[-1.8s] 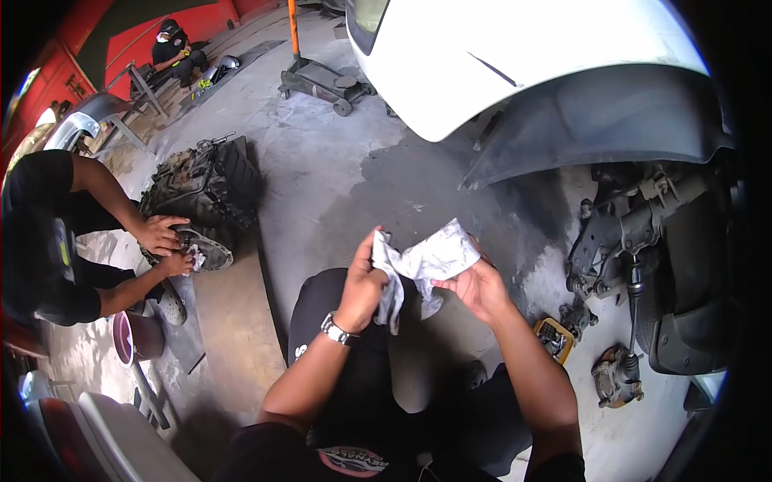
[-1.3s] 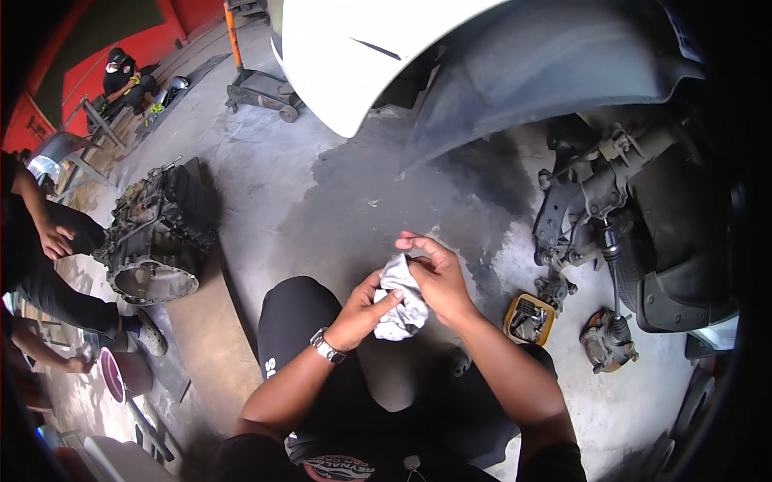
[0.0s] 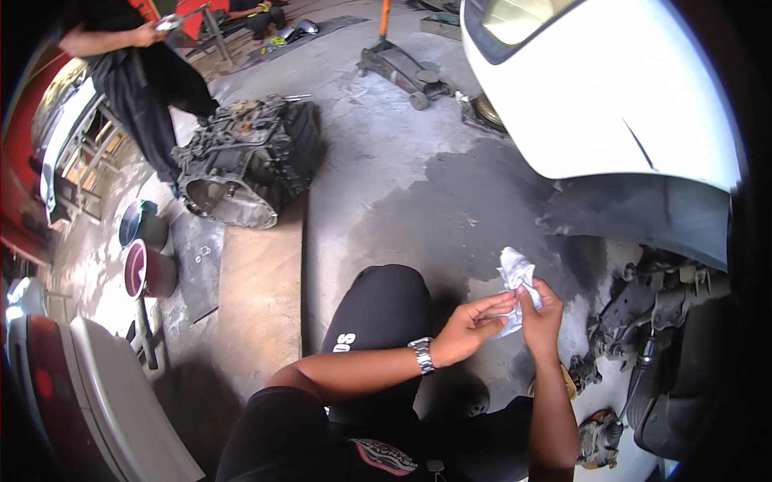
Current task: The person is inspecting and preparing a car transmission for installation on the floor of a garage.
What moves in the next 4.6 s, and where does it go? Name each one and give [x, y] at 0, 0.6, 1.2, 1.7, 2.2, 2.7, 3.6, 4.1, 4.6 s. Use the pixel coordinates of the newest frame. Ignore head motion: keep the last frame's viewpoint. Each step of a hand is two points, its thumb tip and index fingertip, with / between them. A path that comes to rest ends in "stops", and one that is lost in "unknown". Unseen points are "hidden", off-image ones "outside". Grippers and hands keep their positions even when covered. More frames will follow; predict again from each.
white cloth rag: [516, 287] [498, 274] [475, 297] [486, 286] [496, 274] [481, 267] [390, 216] [264, 314] [261, 316]
left hand: [504, 323]/[513, 292] [487, 288]/[490, 279] [480, 298]/[485, 297] [481, 301]/[482, 285] [491, 289]/[490, 272] [482, 269]/[481, 263] [390, 235]/[374, 225] [269, 302]/[258, 278] [548, 374]/[556, 355]
right hand: [524, 289]/[521, 282] [506, 287]/[516, 264] [482, 308]/[484, 284] [484, 312]/[487, 295] [517, 290]/[508, 287] [480, 301]/[508, 257] [529, 287]/[530, 284] [518, 282]/[507, 292] [479, 327]/[484, 301]

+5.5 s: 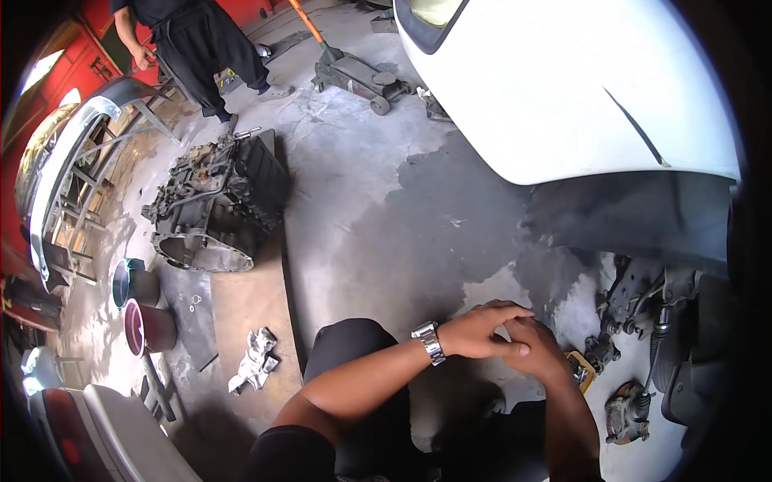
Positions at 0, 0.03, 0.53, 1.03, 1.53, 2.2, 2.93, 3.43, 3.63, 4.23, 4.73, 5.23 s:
left hand: [523, 345]/[525, 317] [522, 348]/[526, 317] [509, 354]/[531, 333] [505, 363]/[529, 331] [501, 363]/[532, 335] [496, 361]/[529, 333] [492, 367]/[525, 340] [489, 363]/[525, 342] [494, 368]/[527, 344] [497, 358]/[530, 336] [501, 364]/[533, 339] [504, 365]/[534, 342]
right hand: [496, 338]/[498, 322] [494, 341]/[497, 324] [485, 363]/[489, 335] [482, 368]/[487, 339] [482, 373]/[489, 347] [475, 375]/[479, 338] [465, 379]/[469, 338] [468, 380]/[475, 345] [466, 385]/[471, 346] [474, 374]/[478, 337] [474, 380]/[479, 345] [480, 380]/[488, 348]

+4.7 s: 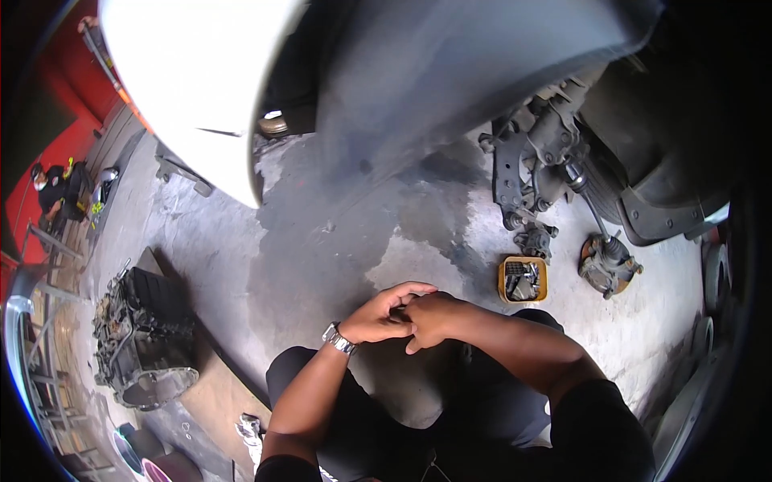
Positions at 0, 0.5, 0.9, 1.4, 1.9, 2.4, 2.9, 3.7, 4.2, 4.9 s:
left hand: [417, 329]/[434, 288] [419, 329]/[435, 291] [274, 380]/[252, 369] [295, 429]/[278, 452] [306, 426]/[286, 451] [306, 430]/[286, 449] outside outside [77, 454]/[91, 460] [63, 342]/[69, 344]
right hand: [413, 352]/[398, 321] [414, 351]/[405, 319] [399, 348]/[390, 316] [384, 359]/[371, 329] [415, 328]/[413, 313] [441, 415]/[463, 408] outside/[512, 448] [136, 336]/[149, 341] [206, 316]/[222, 331] [122, 349]/[137, 363]

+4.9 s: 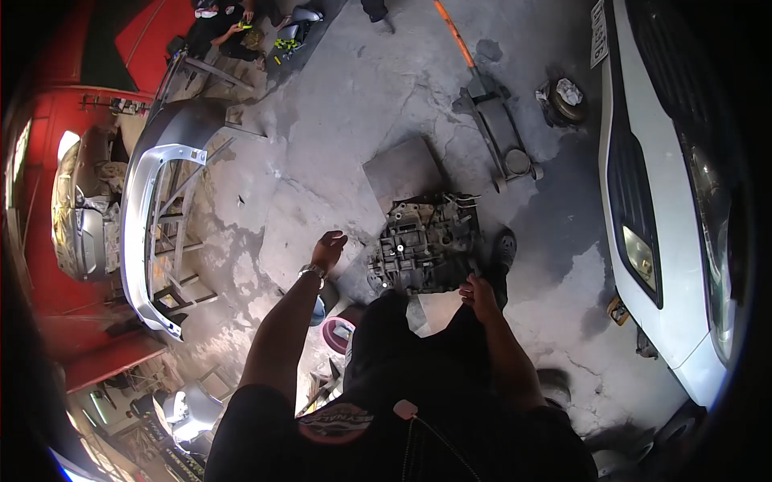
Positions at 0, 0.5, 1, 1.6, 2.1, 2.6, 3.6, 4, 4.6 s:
left hand: [345, 240]/[339, 235] [391, 258]/[384, 256] [410, 224]/[406, 214] [420, 214]/[409, 216] [416, 218]/[406, 212] [406, 219]/[401, 218] [396, 220]/[388, 220] [408, 222]/[399, 225] [400, 214]/[394, 214]
right hand: [471, 274]/[465, 278] [470, 247]/[466, 252] [471, 289]/[472, 300] [474, 301]/[457, 285] [471, 301]/[454, 281] [479, 292]/[466, 278] [461, 271]/[454, 278] [468, 270]/[466, 271] [456, 275]/[456, 281]

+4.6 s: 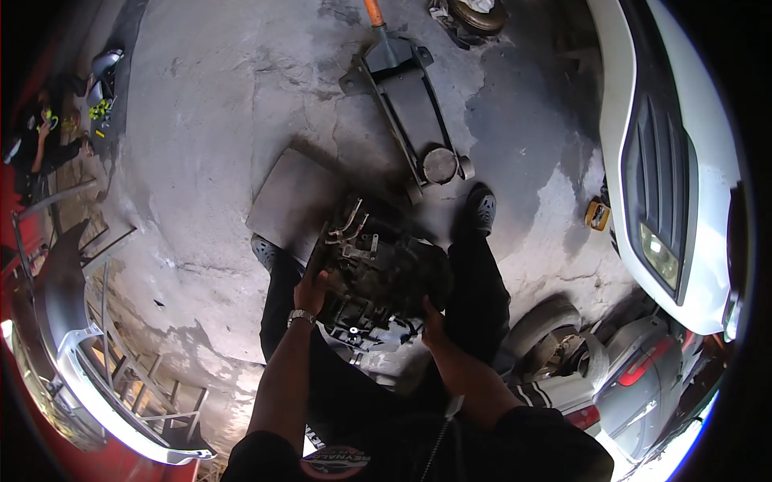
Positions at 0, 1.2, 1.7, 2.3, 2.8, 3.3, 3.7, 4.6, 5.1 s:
car transmission: [379, 275] [375, 285] [375, 290] [371, 291] [374, 287] [374, 279] [377, 282] [385, 278] [369, 279]
left hand: [324, 274]/[316, 271] [309, 273]/[310, 282] [297, 275]/[303, 288] [294, 276]/[298, 291] [300, 272]/[304, 284] [298, 271]/[301, 281] [301, 270]/[304, 281] [319, 291]/[323, 302] [320, 315]/[332, 313]

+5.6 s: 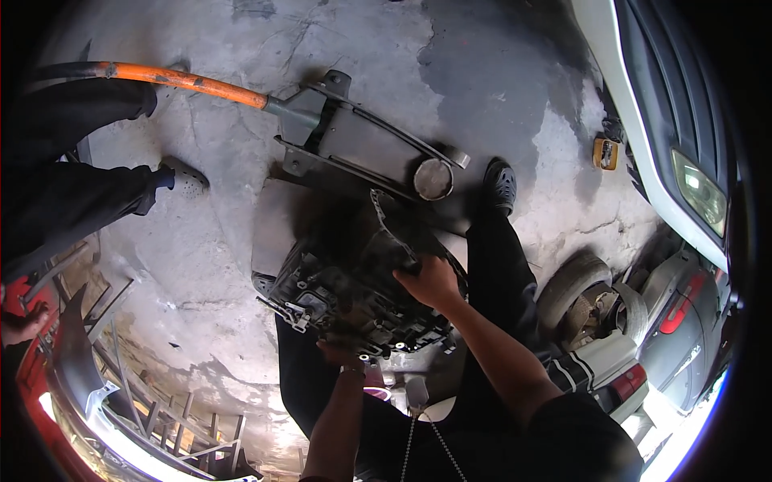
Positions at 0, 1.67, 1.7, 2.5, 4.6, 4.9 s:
car transmission: [359, 283] [373, 289] [372, 288] [373, 287] [381, 290] [380, 290]
left hand: [321, 339]/[330, 335] [335, 336]/[356, 332] [335, 336]/[355, 333] [337, 338]/[358, 333] [342, 341]/[363, 337] [342, 341]/[363, 336]
right hand: [401, 276]/[419, 268] [422, 279]/[436, 264] [421, 279]/[435, 264] [423, 280]/[436, 271] [428, 286]/[442, 269] [427, 287]/[442, 272]

